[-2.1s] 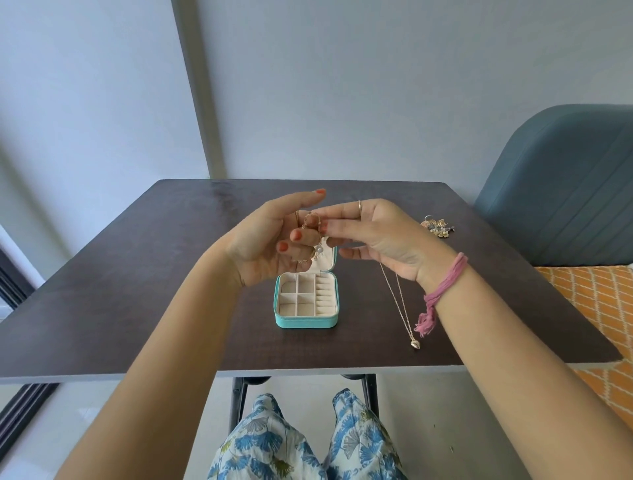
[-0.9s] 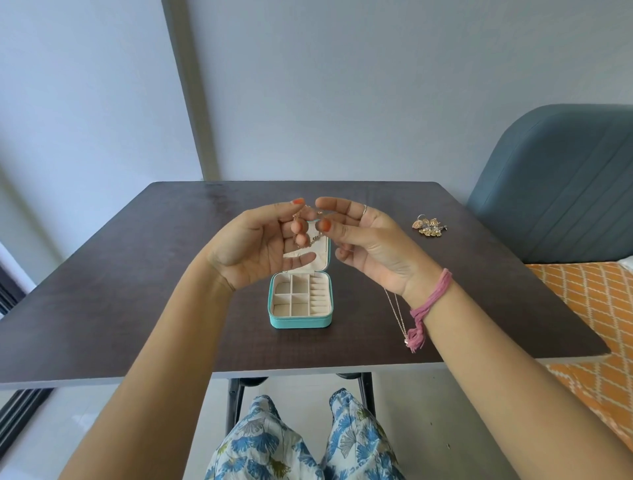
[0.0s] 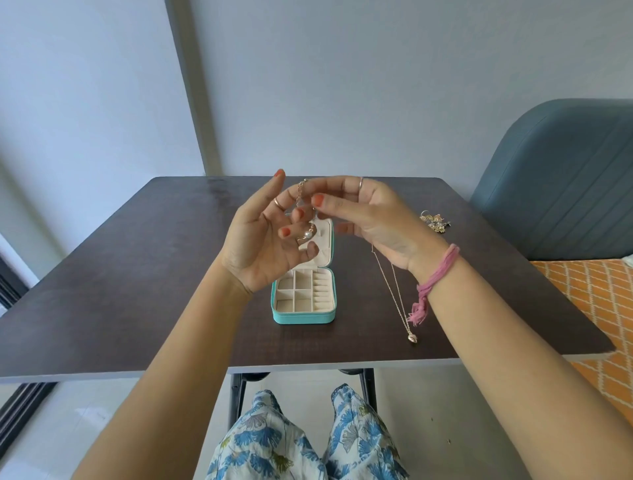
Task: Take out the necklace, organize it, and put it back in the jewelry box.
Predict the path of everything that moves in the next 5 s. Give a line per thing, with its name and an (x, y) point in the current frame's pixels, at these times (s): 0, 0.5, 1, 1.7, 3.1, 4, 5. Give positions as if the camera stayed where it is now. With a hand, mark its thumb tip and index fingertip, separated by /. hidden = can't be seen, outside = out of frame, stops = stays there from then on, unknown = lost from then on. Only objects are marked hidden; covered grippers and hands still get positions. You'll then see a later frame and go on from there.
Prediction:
gold chain necklace with small charms: (306, 213) (309, 221) (314, 230) (300, 232) (294, 246) stops
left hand: (285, 175)/(314, 188) (298, 201)/(314, 207) (309, 227)/(305, 218) (298, 229)/(296, 220) (284, 241)/(289, 226) (282, 242)/(288, 225) (277, 237)/(289, 226)
right hand: (313, 200)/(304, 193) (311, 211)/(300, 209) (322, 215)/(324, 219) (301, 217)/(303, 223) (288, 226)/(290, 230) (288, 223)/(293, 213) (305, 208)/(308, 198)

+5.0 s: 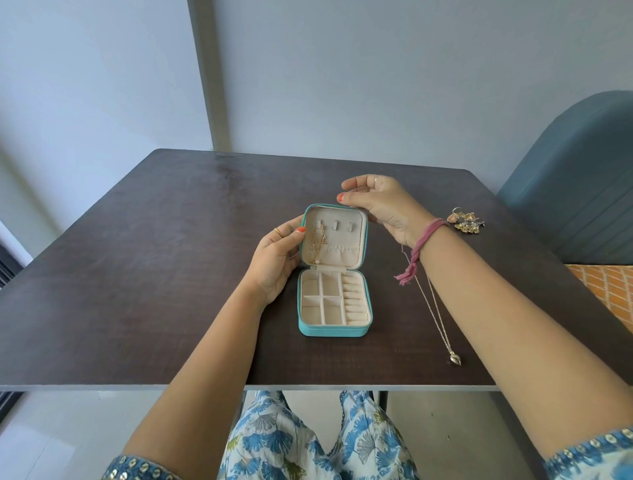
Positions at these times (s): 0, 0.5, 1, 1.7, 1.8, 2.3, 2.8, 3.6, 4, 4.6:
turquoise jewelry box: (334, 274) (339, 275) (346, 272) (371, 293) stops
gold necklace with heart pendant: (433, 310) (433, 310) (433, 310) (433, 310) (433, 310) (474, 299) outside (606, 320) outside (568, 314)
left hand: (302, 231)/(315, 219) (300, 232)/(311, 223) (306, 238)/(301, 221) (308, 236)/(300, 217) (304, 236)/(300, 217) (329, 190)/(335, 175) (449, 156)/(471, 210) (392, 155)/(405, 152) (428, 173)/(468, 198) (381, 157)/(411, 155)
right hand: (337, 201)/(341, 189) (383, 218)/(383, 211) (432, 243)/(424, 241) (416, 235)/(410, 238) (419, 239)/(413, 235) (443, 199)/(435, 206) (493, 141)/(495, 150) (444, 226)/(428, 235) (463, 142)/(448, 166) (423, 239)/(412, 251)

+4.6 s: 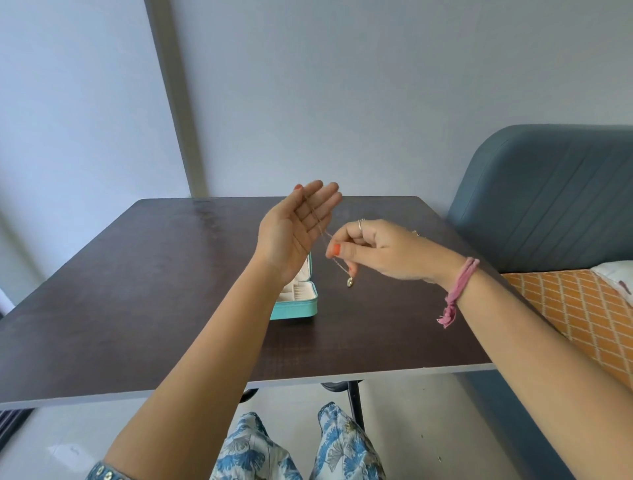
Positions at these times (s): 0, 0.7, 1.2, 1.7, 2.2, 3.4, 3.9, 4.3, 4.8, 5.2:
turquoise jewelry box: (299, 289) (299, 289) (299, 289) (299, 289) (299, 289) (299, 289) (299, 289) (299, 289) (280, 280) (284, 287)
gold necklace with heart pendant: (339, 259) (334, 247) (328, 247) (331, 241) (329, 234) (323, 242) (312, 223) (303, 233) (294, 252) (292, 263)
left hand: (300, 189)/(325, 185) (321, 191)/(350, 227) (311, 190)/(353, 220) (315, 199)/(328, 217) (321, 208)/(322, 232) (328, 234)/(327, 252) (308, 232)/(312, 227) (251, 238)/(250, 229) (264, 256)/(253, 251) (266, 260)/(255, 251)
right hand: (332, 245)/(328, 256) (344, 215)/(338, 223) (335, 230)/(328, 216) (337, 213)/(325, 215) (340, 208)/(340, 214) (326, 213)/(324, 225) (308, 201)/(311, 207) (300, 206)/(303, 212) (288, 224)/(289, 229) (285, 238)/(287, 242)

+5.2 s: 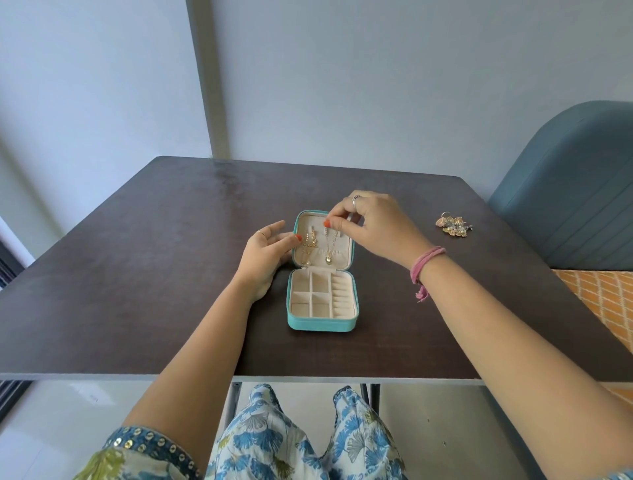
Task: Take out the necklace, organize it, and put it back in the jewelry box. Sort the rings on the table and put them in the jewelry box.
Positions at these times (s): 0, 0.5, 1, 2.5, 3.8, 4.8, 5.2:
turquoise jewelry box: (323, 274) (323, 274) (326, 274) (318, 264) stops
left hand: (299, 239)/(285, 226) (297, 241)/(301, 227) (298, 239)/(301, 228) (294, 240)/(281, 227) (440, 217)/(416, 201) (445, 214)/(440, 207) (444, 221)/(447, 221)
right hand: (327, 218)/(328, 222) (327, 218)/(330, 217) (326, 217)/(334, 208) (350, 258)/(358, 243) (478, 228)/(480, 218) (461, 216)/(450, 215) (460, 221)/(447, 222)

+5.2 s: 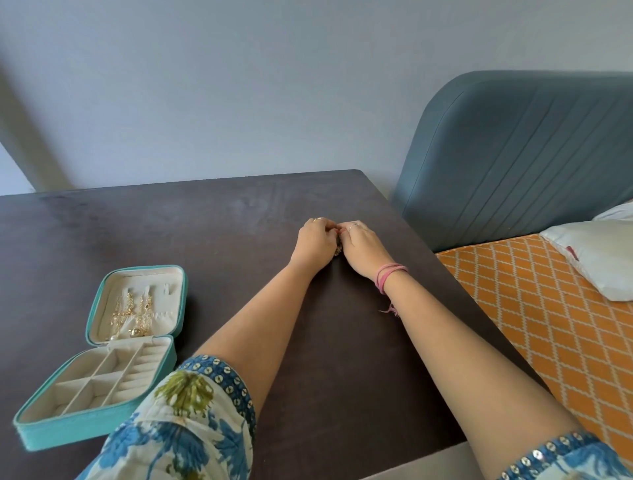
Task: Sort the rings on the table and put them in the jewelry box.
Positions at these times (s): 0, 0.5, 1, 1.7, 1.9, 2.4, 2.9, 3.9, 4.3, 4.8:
pile of gold and silver earrings: (338, 244) (329, 293) (327, 350) (334, 357) (334, 357) (323, 365) (315, 379) stops
gold ring: hidden hidden hidden hidden hidden hidden hidden (306, 348) (280, 378) (244, 347)
left hand: (330, 232)/(337, 230) (312, 275)/(323, 265) (307, 331)/(320, 315) (282, 353)/(297, 333) (287, 354)/(299, 329) (305, 374)/(319, 331) (272, 355)/(293, 322) (318, 362)/(312, 339) (284, 358)/(289, 355) (260, 389)/(263, 361)
right hand: (346, 230)/(336, 232) (340, 274)/(323, 269) (340, 328)/(320, 317) (383, 345)/(367, 323) (370, 348)/(359, 330) (353, 355)/(337, 334) (341, 339)/(334, 327) (320, 338)/(315, 325) (304, 359)/(289, 345) (264, 338)/(259, 338)

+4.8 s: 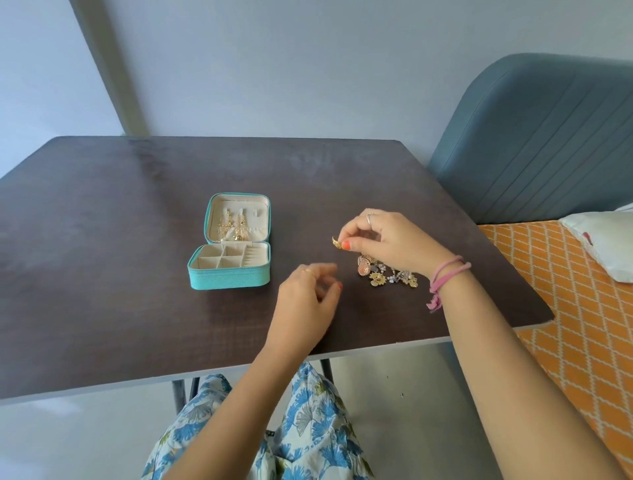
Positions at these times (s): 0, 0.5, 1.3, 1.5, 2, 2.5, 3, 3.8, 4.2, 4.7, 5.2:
gold ring: (336, 242) (310, 242) stops
gold ring: hidden hidden (363, 247) (363, 239) (330, 259) (316, 254) (321, 247) (317, 251) stops
gold ring: hidden hidden hidden hidden hidden hidden hidden hidden (372, 257) (377, 238) (328, 267)
left hand: (339, 280)/(339, 263) (341, 292)/(347, 283) (349, 296)/(357, 289) (347, 293)/(348, 272) (334, 262)/(325, 252) (315, 259)/(319, 258) (325, 271)/(332, 268) (346, 290)/(356, 283) (346, 290)/(356, 285) (346, 292)/(356, 288) (353, 296)/(362, 292)
right hand: (343, 244)/(339, 245) (316, 235)/(312, 239) (367, 241)/(361, 245) (364, 232)/(358, 233) (332, 255)/(324, 253) (324, 255)/(319, 250) (326, 244)/(323, 248) (393, 238)/(377, 247) (374, 249)/(367, 250) (380, 231)/(374, 233) (326, 257)/(322, 260)

